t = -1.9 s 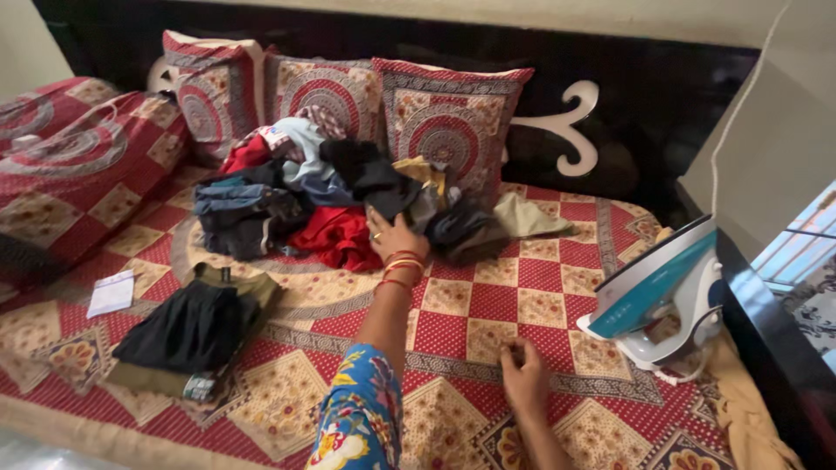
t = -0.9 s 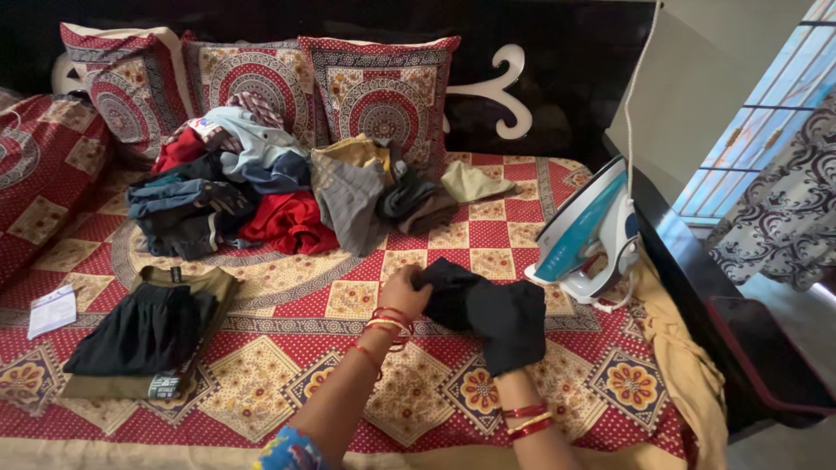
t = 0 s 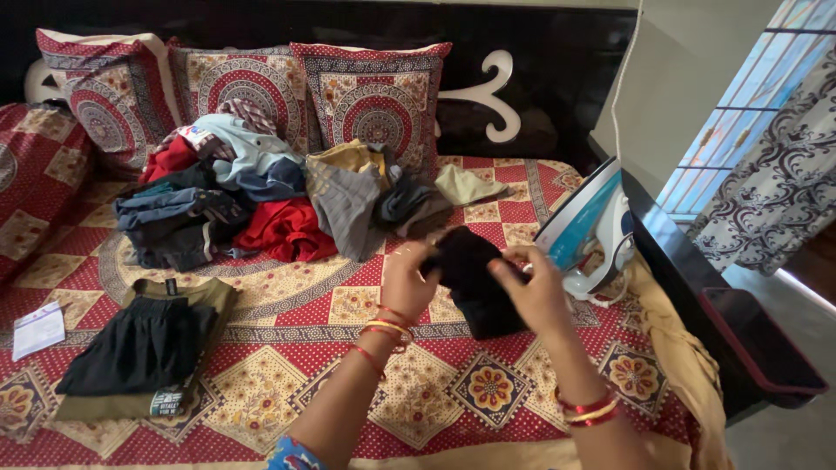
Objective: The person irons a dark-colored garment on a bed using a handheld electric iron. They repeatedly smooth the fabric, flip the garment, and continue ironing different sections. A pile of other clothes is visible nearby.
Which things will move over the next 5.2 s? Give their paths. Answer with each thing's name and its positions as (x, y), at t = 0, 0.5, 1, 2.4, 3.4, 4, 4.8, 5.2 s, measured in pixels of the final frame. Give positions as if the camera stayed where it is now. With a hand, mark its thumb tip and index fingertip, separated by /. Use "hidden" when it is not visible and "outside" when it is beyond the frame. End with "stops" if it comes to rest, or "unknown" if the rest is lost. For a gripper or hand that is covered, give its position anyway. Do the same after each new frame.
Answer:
black shorts: (477, 278) (493, 304) (500, 298) (490, 205) (461, 312) (446, 301) (457, 311) (438, 312)
teal and white electric iron: (588, 231) (588, 231) (588, 231) (588, 231) (588, 231) (588, 231) (579, 224) (518, 296)
left hand: (435, 269)/(435, 255) (468, 300)/(475, 281) (467, 290)/(481, 287) (434, 200)/(433, 168) (430, 322)/(427, 302) (548, 332)/(517, 287) (394, 297)/(381, 279) (368, 289)/(359, 279)
right hand: (493, 266)/(507, 254) (495, 293)/(502, 275) (507, 280)/(511, 265) (600, 256)/(598, 244) (558, 352)/(567, 335) (563, 351)/(568, 334) (589, 256)/(599, 241) (532, 280)/(537, 253)

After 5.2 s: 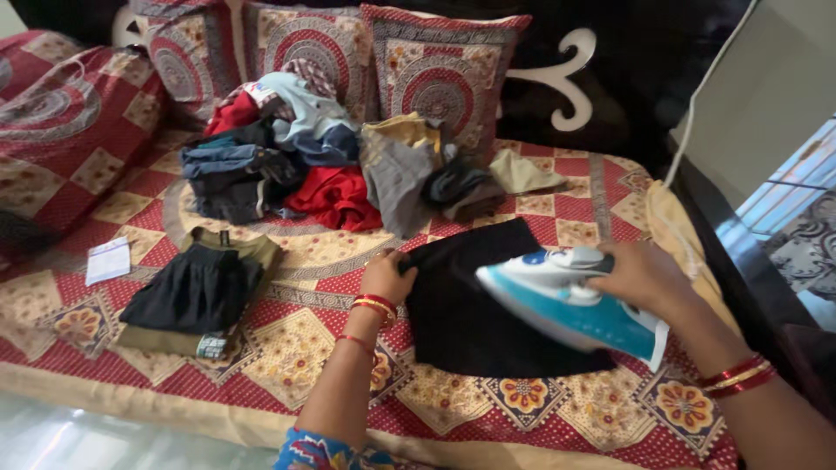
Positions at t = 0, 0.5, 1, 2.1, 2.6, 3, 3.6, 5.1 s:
teal and white electric iron: (572, 300) (529, 338) (558, 355) (572, 350) (590, 322) (597, 330) (600, 308) (554, 349)
left hand: (413, 269)/(406, 258) (414, 265)/(405, 256) (419, 275)/(411, 264) (463, 302)/(458, 285) (528, 375)/(516, 330) (518, 337)/(506, 316) (416, 265)/(403, 246) (416, 265)/(409, 250)
right hand: (589, 286)/(598, 258) (543, 325)/(528, 285) (573, 345)/(562, 314) (589, 335)/(583, 310) (607, 305)/(615, 284) (615, 314)/(616, 300) (621, 295)/(618, 268) (567, 332)/(561, 305)

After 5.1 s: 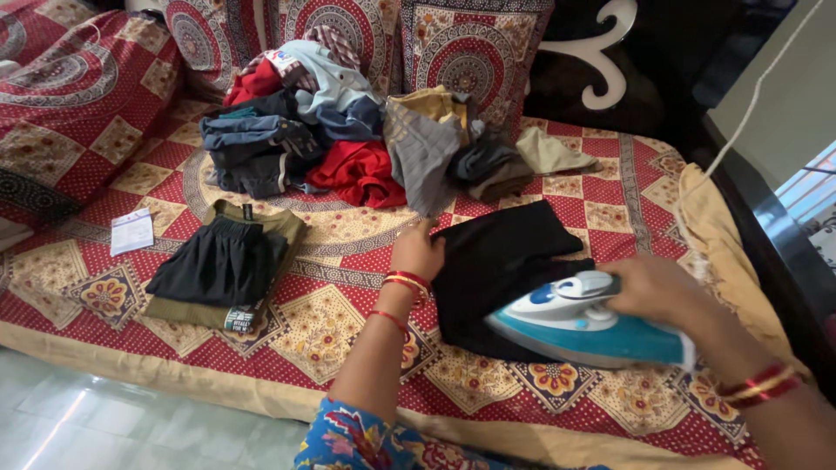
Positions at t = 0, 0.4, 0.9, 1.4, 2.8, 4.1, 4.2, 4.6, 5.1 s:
black shorts: (507, 274) (506, 253) (513, 260) (517, 280) (506, 264) (484, 257) (479, 249) (513, 271) (493, 254)
teal and white electric iron: (588, 324) (540, 301) (636, 317) (639, 309) (596, 337) (550, 307) (528, 294) (481, 249) (589, 327)
left hand: (442, 238)/(434, 222) (441, 236)/(436, 220) (513, 293)/(519, 281) (492, 269)/(491, 263) (467, 252)/(463, 237) (420, 230)/(420, 230) (417, 224)/(418, 222) (412, 225)/(410, 219) (452, 263)/(415, 237)
right hand: (600, 307)/(593, 280) (556, 284)/(550, 265) (653, 298)/(662, 275) (654, 290)/(674, 276) (603, 322)/(603, 295) (566, 291)/(569, 265) (540, 275)/(549, 258) (491, 227)/(498, 222) (603, 308)/(610, 293)

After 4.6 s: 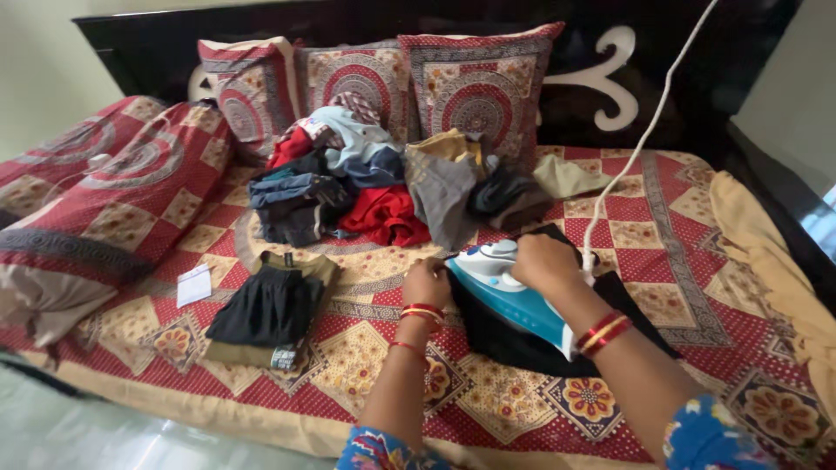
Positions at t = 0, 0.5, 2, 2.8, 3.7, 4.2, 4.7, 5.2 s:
black shorts: (549, 307) (526, 291) (549, 310) (541, 317) (550, 324) (545, 330) (537, 340) (543, 336)
teal and white electric iron: (512, 287) (635, 365) (687, 293) (626, 282) (548, 247) (550, 263) (506, 278) (566, 291)
left hand: (442, 267)/(440, 261) (485, 303)/(446, 278) (571, 301)/(581, 285) unknown
right hand: (520, 264)/(528, 259) (647, 343)/(654, 326) (709, 273)/(730, 247) (649, 265)/(656, 241) (566, 224)/(557, 209) (568, 248)/(560, 227) (520, 257)/(516, 243) (568, 284)/(566, 256)

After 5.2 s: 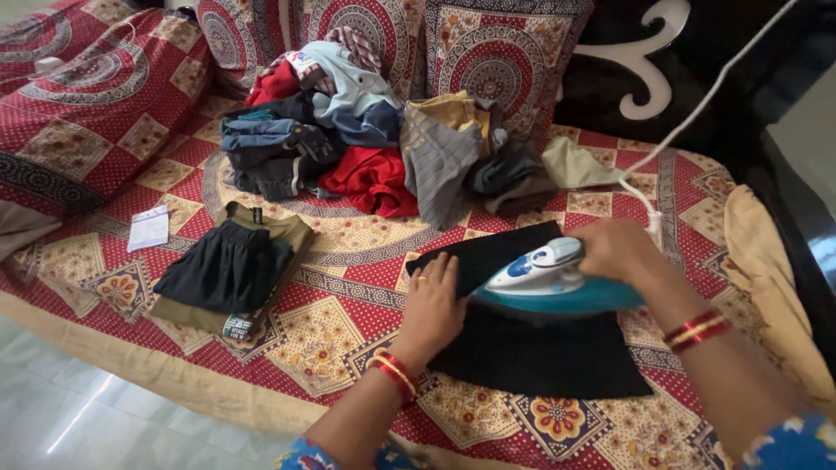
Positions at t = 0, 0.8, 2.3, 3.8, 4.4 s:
black shorts: (522, 326) (531, 317) (531, 310) (527, 312) (535, 309)
teal and white electric iron: (555, 282) (548, 248) (582, 240) (585, 235) (646, 258)
left hand: (462, 299)/(448, 254) (475, 310)/(445, 265) (489, 306)/(468, 270) (465, 292)/(450, 263) (459, 280)/(444, 253)
right hand: (560, 276)/(562, 245) (566, 235)/(566, 212) (603, 221)/(609, 201) (608, 218)/(612, 199) (678, 245)/(694, 224)

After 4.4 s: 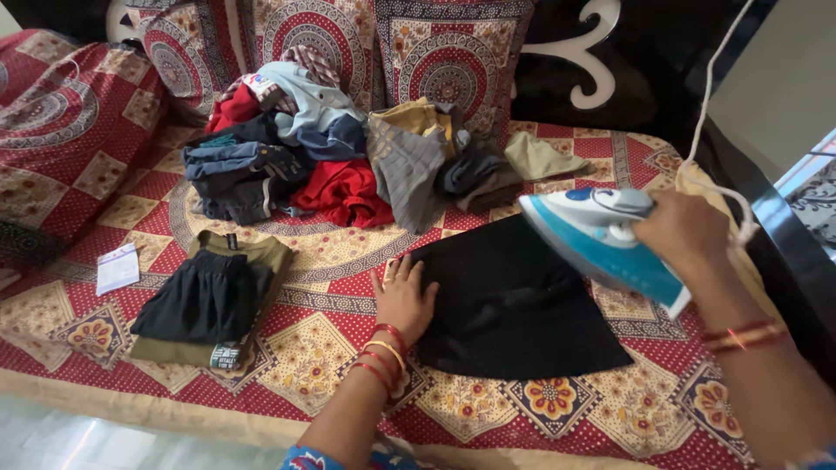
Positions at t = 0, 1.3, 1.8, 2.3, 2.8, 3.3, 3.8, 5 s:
black shorts: (509, 303) (468, 296) (471, 288) (475, 300) (483, 305) (466, 285) (482, 297) (490, 315)
teal and white electric iron: (604, 242) (590, 342) (540, 344) (572, 336) (601, 324) (489, 355) (594, 344) (671, 282)
left hand: (434, 284)/(417, 260) (389, 258)/(376, 250) (422, 282)/(409, 268) (459, 317)/(449, 273) (468, 358)/(448, 276) (429, 279)/(412, 249) (476, 326)/(471, 284) (392, 291)/(363, 281)
right hand: (630, 226)/(641, 205) (612, 322)/(611, 290) (551, 327)/(553, 292) (583, 319)/(586, 292) (615, 303)/(615, 273) (512, 326)/(507, 292) (609, 325)/(610, 294) (595, 271)/(610, 240)

